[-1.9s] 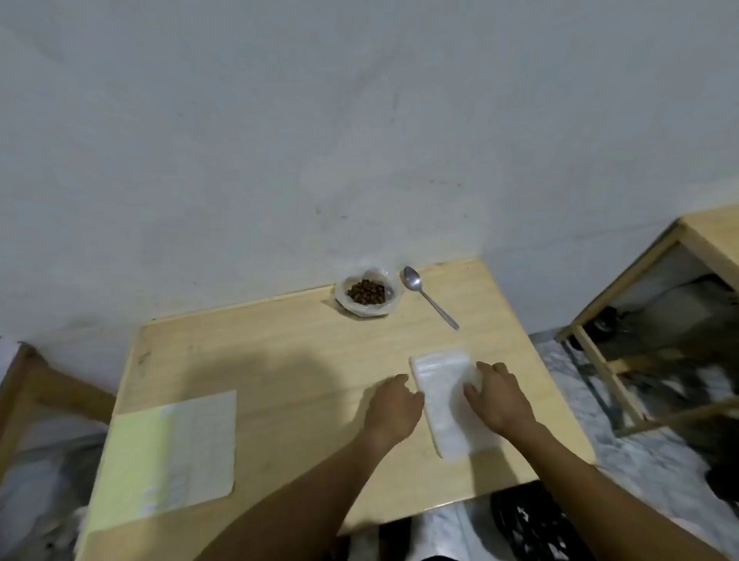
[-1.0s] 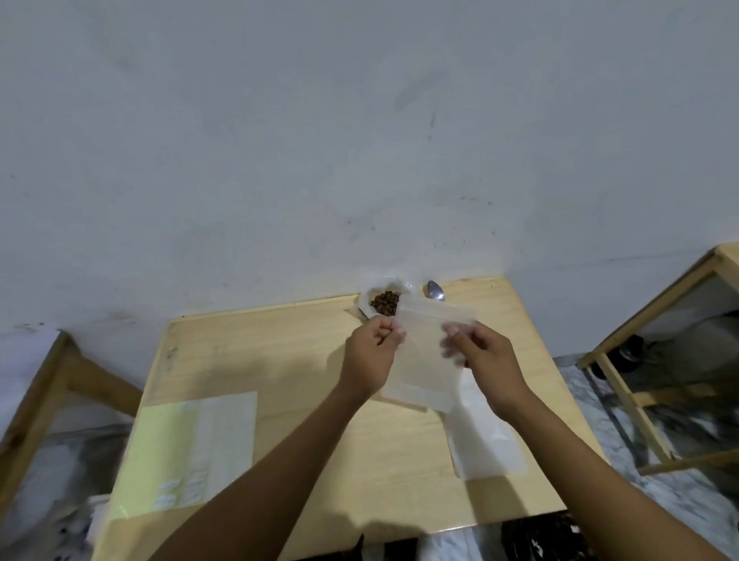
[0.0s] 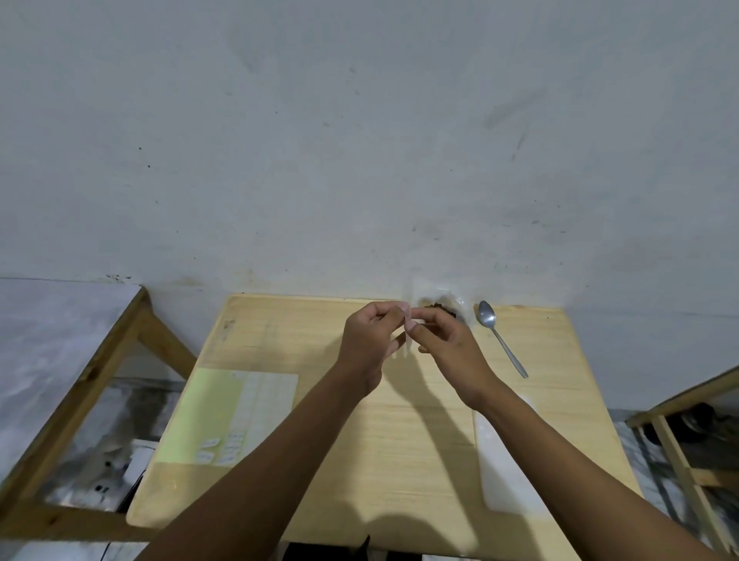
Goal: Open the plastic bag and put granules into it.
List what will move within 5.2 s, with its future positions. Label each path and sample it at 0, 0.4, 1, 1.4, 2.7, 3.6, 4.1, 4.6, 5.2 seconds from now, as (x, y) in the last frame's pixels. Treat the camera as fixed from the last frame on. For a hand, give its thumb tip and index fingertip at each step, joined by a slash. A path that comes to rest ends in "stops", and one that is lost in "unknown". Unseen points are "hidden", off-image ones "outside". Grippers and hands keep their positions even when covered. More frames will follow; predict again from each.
translucent zip plastic bag: (406, 324) (407, 324) (399, 324) (398, 322) (432, 322) (396, 309) (405, 315) (396, 326) (402, 329)
metal spoon: (500, 338) (500, 338) (500, 338) (500, 338) (500, 338) (493, 325) (517, 302) (494, 283) (460, 312)
left hand: (405, 310)/(409, 311) (403, 312)/(409, 318) (395, 329)/(398, 330) (398, 329)/(403, 337) (431, 351)/(415, 306) (399, 330)/(382, 302) (408, 334)/(390, 307) (398, 343)/(380, 311) (402, 347)/(386, 318)
right hand: (405, 320)/(401, 313) (407, 326)/(402, 318) (410, 332)/(410, 337) (421, 330)/(418, 337) (456, 312)/(460, 317) (507, 342)/(508, 344) (527, 333)/(524, 324) (519, 288)/(513, 283) (480, 322)/(468, 316)

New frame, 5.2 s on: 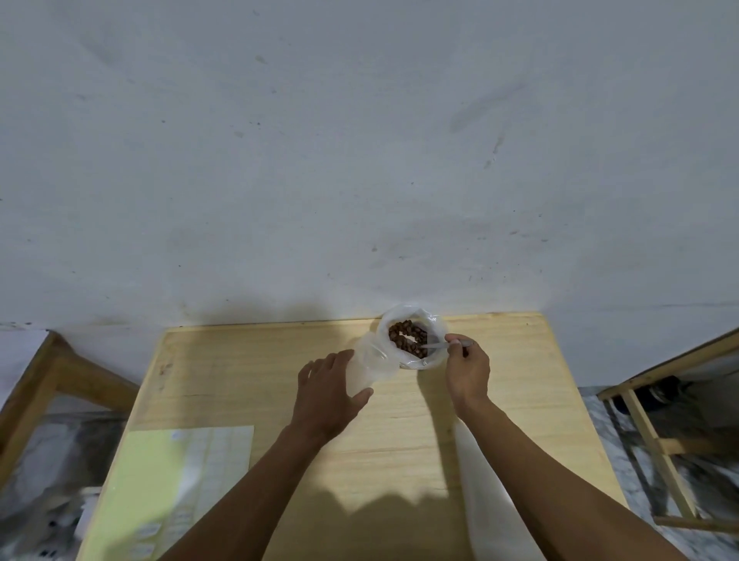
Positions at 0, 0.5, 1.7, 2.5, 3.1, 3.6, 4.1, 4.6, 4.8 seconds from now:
translucent zip plastic bag: (369, 362) (369, 364) (390, 361) (400, 378) (393, 369) (387, 371) (360, 377) (354, 391) (354, 397)
metal spoon: (434, 345) (455, 333) (451, 328) (453, 346) (474, 368) (455, 387) (466, 395) (427, 421) (425, 428)
left hand: (371, 387)/(351, 351) (372, 389)/(352, 352) (392, 386)/(377, 346) (403, 401)/(395, 358) (395, 392)/(379, 348) (385, 394)/(374, 353) (364, 400)/(346, 359) (360, 416)/(337, 369) (360, 425)/(338, 375)
right hand: (457, 344)/(443, 337) (489, 331)/(476, 320) (477, 332)/(467, 322) (472, 353)/(460, 346) (507, 356)/(493, 352) (487, 377)/(473, 371) (506, 386)/(496, 378) (462, 393)/(464, 391) (458, 390)/(469, 386)

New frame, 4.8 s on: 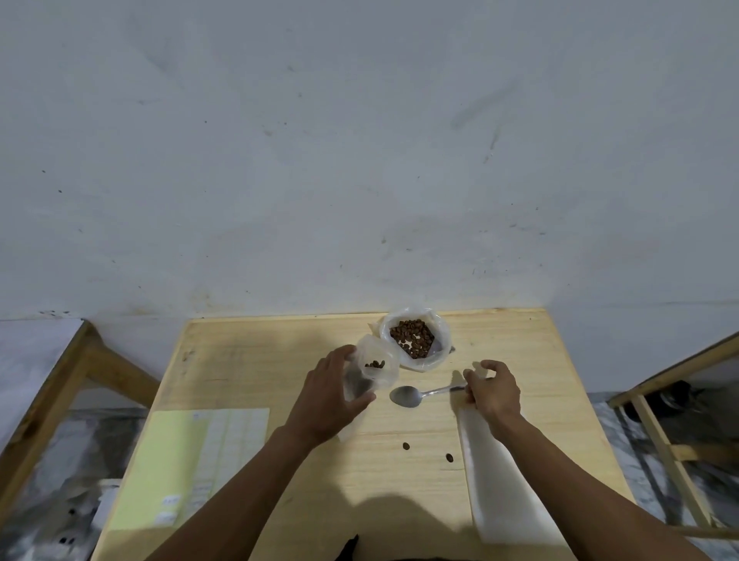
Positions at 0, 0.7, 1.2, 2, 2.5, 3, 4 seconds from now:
translucent zip plastic bag: (369, 370) (412, 373) (413, 359) (410, 368) (408, 381) (373, 400) (308, 490)
left hand: (375, 395)/(355, 350) (379, 333)/(382, 323) (377, 327)/(376, 325) (394, 338)/(393, 338) (391, 338)/(393, 342) (342, 333)/(344, 340) (316, 491)/(286, 437)
right hand: (469, 370)/(479, 368) (427, 332)/(426, 337) (433, 339)/(430, 349) (414, 334)/(414, 331) (406, 341)/(407, 341) (418, 340)/(422, 346) (329, 493)/(343, 427)

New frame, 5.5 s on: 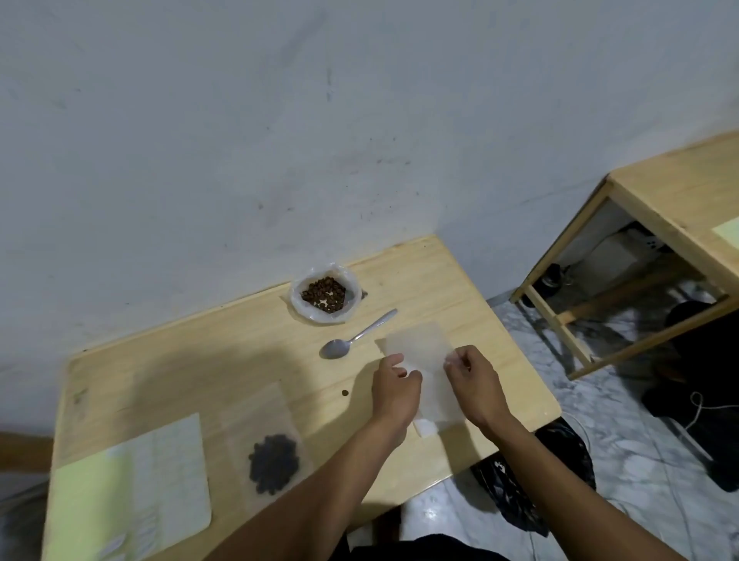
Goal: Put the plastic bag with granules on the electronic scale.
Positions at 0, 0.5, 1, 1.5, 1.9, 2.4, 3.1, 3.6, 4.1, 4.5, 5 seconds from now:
translucent zip plastic bag: (423, 372) (365, 289) (329, 277) (338, 285) (333, 300) (331, 325) (325, 323) (317, 335) (254, 353) (256, 342) (259, 333)
metal spoon: (358, 335) (358, 335) (358, 335) (358, 335) (358, 335) (358, 335) (358, 335) (358, 335) (352, 339) (347, 342) (347, 273)
left hand: (415, 374)/(404, 355) (345, 264)/(360, 273) (329, 271)/(336, 282) (331, 289)/(332, 298) (335, 314)/(338, 315) (328, 339)/(329, 296) (350, 351)/(310, 302) (323, 358)/(300, 333) (272, 376)/(237, 351) (270, 365)/(237, 342) (276, 355)/(243, 333)
right hand: (450, 362)/(450, 365) (394, 323)/(369, 291) (338, 280)/(325, 277) (345, 293)/(339, 303) (358, 299)/(357, 308) (356, 306)/(352, 316) (356, 294)/(354, 301) (342, 313)/(343, 318) (366, 330)/(358, 328) (363, 326)/(360, 332) (376, 275)/(369, 267)

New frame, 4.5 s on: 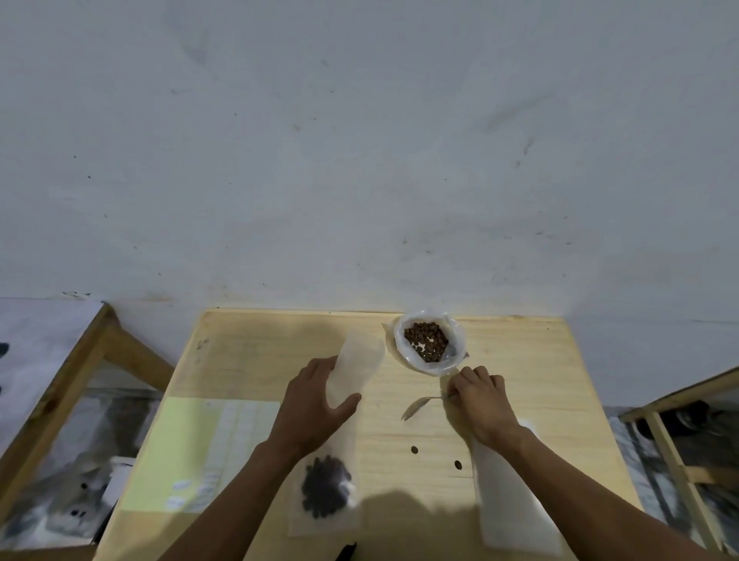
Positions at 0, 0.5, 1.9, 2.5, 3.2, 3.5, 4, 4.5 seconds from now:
translucent zip plastic bag: (356, 365) (360, 358) (379, 365) (381, 354) (411, 363) (425, 372) (426, 372) (396, 354)
metal spoon: (434, 398) (462, 331) (450, 351) (451, 330) (470, 329) (466, 340) (467, 347) (471, 332)
left hand: (360, 392)/(337, 357) (367, 384)/(344, 350) (375, 389)/(363, 357) (377, 378)/(363, 344) (402, 390)/(397, 351) (413, 394)/(414, 356) (412, 396)/(412, 360) (388, 376)/(381, 343)
right hand: (456, 390)/(450, 393) (492, 345)/(487, 335) (474, 357)/(464, 349) (489, 327)/(476, 322) (495, 334)/(487, 325) (493, 349)/(482, 343) (502, 356)/(491, 347) (510, 329)/(496, 323)

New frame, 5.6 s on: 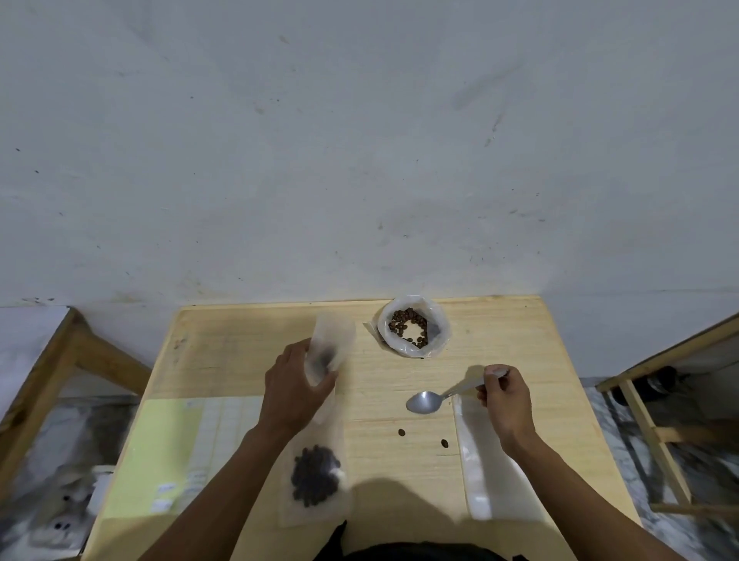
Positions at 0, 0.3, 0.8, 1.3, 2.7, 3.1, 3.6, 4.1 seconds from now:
translucent zip plastic bag: (328, 349) (345, 337) (393, 337) (381, 338) (353, 368) (356, 424) (315, 464) (307, 461)
left hand: (342, 369)/(315, 343) (353, 362)/(328, 331) (393, 349)/(373, 315) (358, 309)/(356, 313) (325, 341)/(322, 349) (308, 427)/(312, 406) (274, 473)/(279, 442) (280, 473)/(276, 434)
right hand: (491, 374)/(484, 375) (494, 367)/(503, 368) (414, 315)/(408, 321) (409, 315)/(412, 316) (381, 342)/(389, 349) (376, 363)/(379, 374) (326, 476)/(347, 414) (315, 474)/(333, 439)

